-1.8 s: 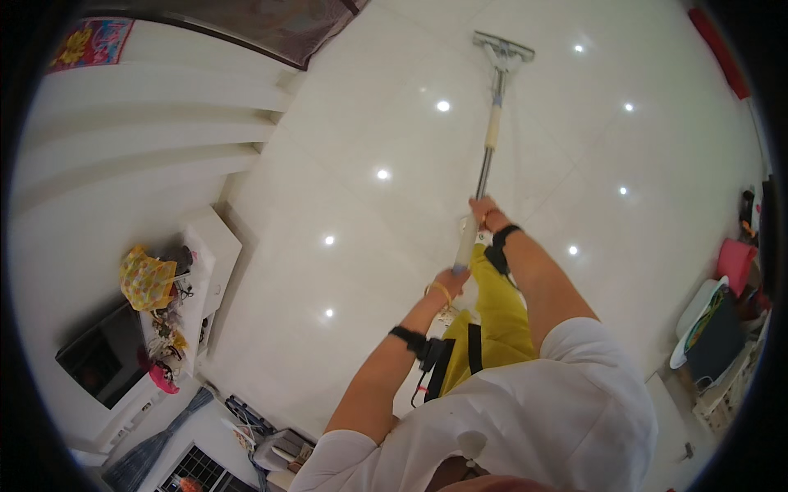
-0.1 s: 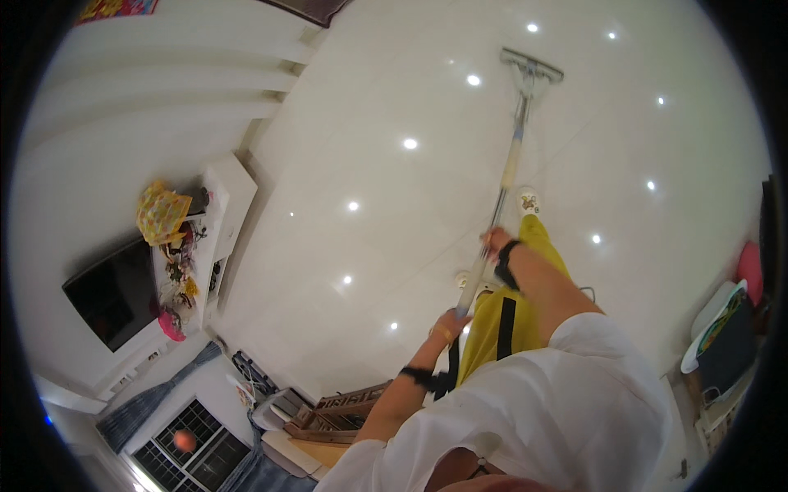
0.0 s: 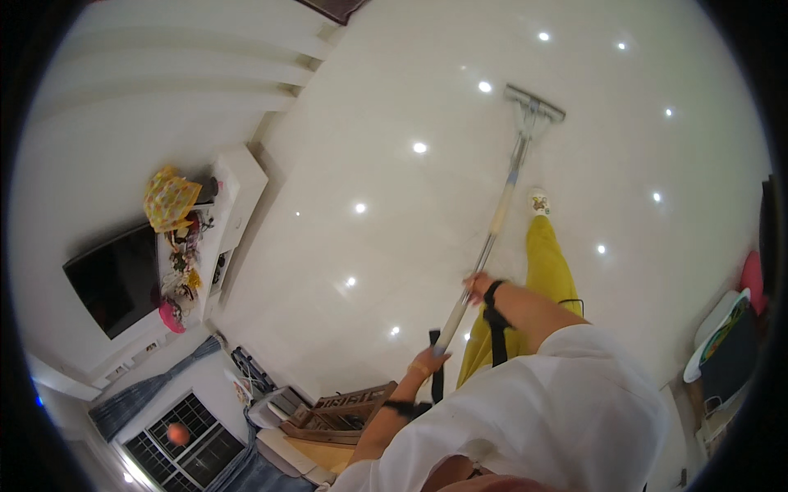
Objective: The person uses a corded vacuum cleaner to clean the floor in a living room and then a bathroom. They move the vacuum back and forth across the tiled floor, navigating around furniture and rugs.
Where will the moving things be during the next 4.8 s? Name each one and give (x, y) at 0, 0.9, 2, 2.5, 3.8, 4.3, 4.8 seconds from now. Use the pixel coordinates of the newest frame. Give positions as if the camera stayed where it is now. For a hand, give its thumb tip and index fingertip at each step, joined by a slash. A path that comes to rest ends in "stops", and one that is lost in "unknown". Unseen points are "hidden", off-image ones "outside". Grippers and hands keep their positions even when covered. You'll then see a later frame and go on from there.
long-handled sponge mop: (499, 218) (526, 97) (444, 304) (563, 166) (503, 269) (590, 198) (462, 325)
left hand: (449, 354)/(438, 360) (490, 230)/(476, 237) (376, 426)/(368, 427) (509, 297)/(493, 302) (434, 401)/(423, 403) (545, 327)/(533, 327) (407, 443)/(401, 445)
right hand: (462, 281)/(463, 288) (487, 165)/(488, 166) (391, 364)/(392, 369) (515, 209)/(513, 217) (454, 330)/(458, 323) (560, 231)/(559, 241) (431, 390)/(433, 382)

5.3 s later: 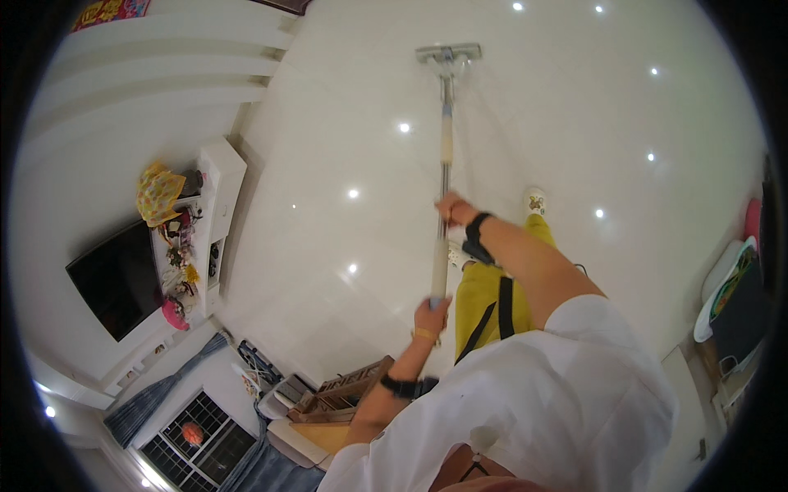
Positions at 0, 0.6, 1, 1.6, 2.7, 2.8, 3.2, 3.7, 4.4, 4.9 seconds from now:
long-handled sponge mop: (447, 150) (436, 236) (410, 249) (430, 91) (295, 185) (307, 155) (382, 25) (338, 114) (286, 148) (331, 52)
left hand: (448, 299)/(442, 308) (405, 370)/(394, 366) (365, 375)/(357, 371) (404, 196)/(396, 206) (238, 280)/(236, 283) (250, 255)/(246, 256) (333, 124)/(331, 128) (254, 208)/(253, 209) (214, 225)/(218, 217) (276, 123)/(276, 125)
right hand: (438, 215)/(444, 214) (413, 293)/(416, 296) (394, 309)/(395, 297) (423, 128)/(424, 136) (267, 230)/(270, 239) (284, 199)/(285, 211) (382, 73)/(387, 79) (321, 169)/(323, 171) (278, 177)/(280, 180) (318, 109)/(323, 102)

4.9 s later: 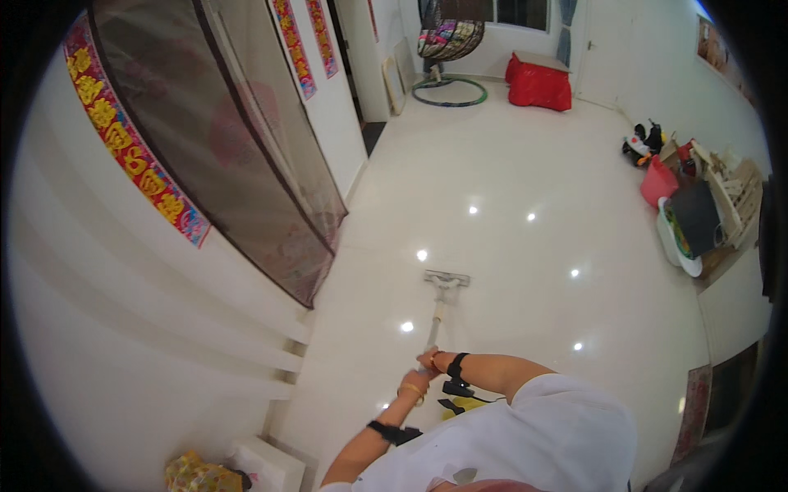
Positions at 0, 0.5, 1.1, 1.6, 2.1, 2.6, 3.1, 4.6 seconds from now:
long-handled sponge mop: (437, 315) (431, 331) (391, 455) (398, 376) (422, 285) (392, 441) (389, 426) (344, 470)
left hand: (432, 376)/(423, 382) (416, 410)/(413, 414) outside (389, 469)/(382, 471) (421, 356)/(415, 361) outside outside outside
right hand: (423, 369)/(422, 364) (403, 400)/(409, 405) (374, 486)/outside (389, 416)/(392, 412) (418, 327)/(419, 332) (382, 490)/outside (388, 465)/(389, 467) outside

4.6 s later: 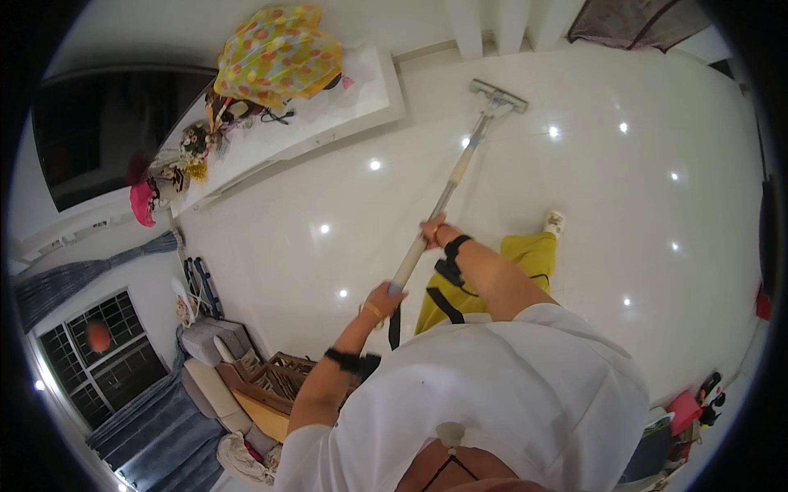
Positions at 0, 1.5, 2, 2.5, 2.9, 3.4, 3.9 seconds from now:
long-handled sponge mop: (459, 170) (472, 293) (477, 300) (473, 170) (536, 244) (504, 360) (504, 244)
left hand: (408, 294)/(397, 293) (477, 417)/(467, 414) (494, 424)/(485, 421) (526, 279)/(516, 284) (545, 363)/(532, 360) (497, 464)/(490, 462) (521, 353)/(514, 359)
right hand: (416, 225)/(419, 228) (471, 322)/(471, 327) (484, 338)/(486, 334) (485, 211)/(486, 205) (531, 286)/(533, 287) (492, 405)/(493, 410) (498, 294)/(503, 283)

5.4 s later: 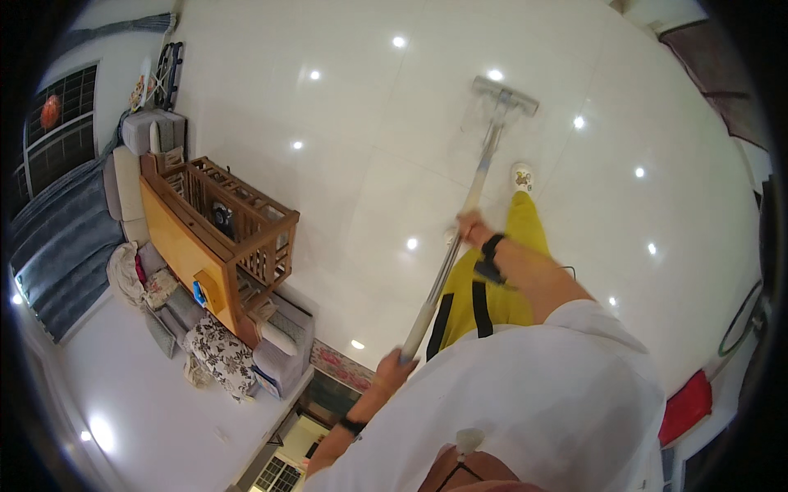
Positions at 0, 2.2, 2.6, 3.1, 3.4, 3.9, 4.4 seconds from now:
long-handled sponge mop: (474, 197) (541, 142) (493, 257) (468, 290) (591, 196) (585, 213) (431, 312)
left hand: (415, 361)/(403, 357) (518, 279)/(507, 279) (423, 369)/(414, 362) (385, 394)/(377, 387) (506, 297)/(493, 290) (505, 317)/(501, 313) (354, 385)/(348, 381)
right hand: (457, 224)/(463, 227) (516, 179)/(516, 179) (447, 303)/(448, 308) (431, 310)/(430, 310) (545, 203)/(540, 207) (538, 233)/(539, 233) (380, 349)/(386, 345)

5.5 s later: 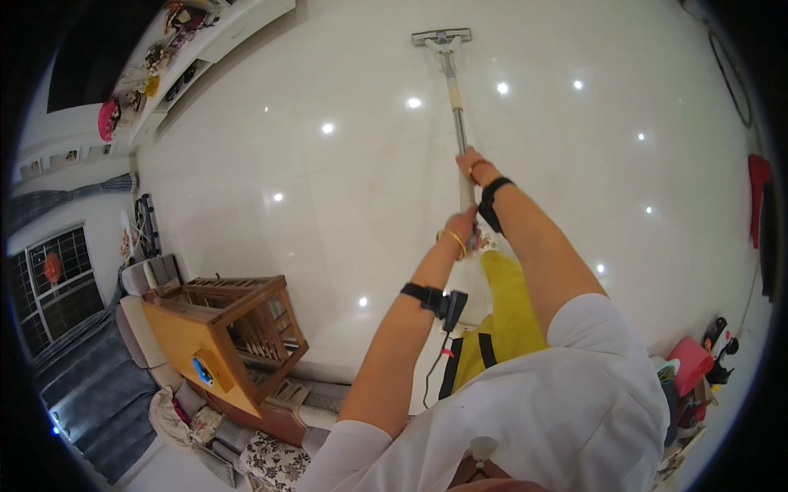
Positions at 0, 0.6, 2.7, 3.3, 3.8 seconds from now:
long-handled sponge mop: (456, 98) (443, 313) (410, 117) (413, 259) (410, 286)
left hand: (474, 204)/(475, 223) (415, 437)/(411, 436) (431, 234)/(433, 239) (429, 385)/(431, 395) (426, 412)/(428, 414)
right hand: (458, 165)/(464, 161) (427, 356)/(428, 364) (416, 189)/(425, 184) (414, 353)/(424, 346) (412, 355)/(418, 356)

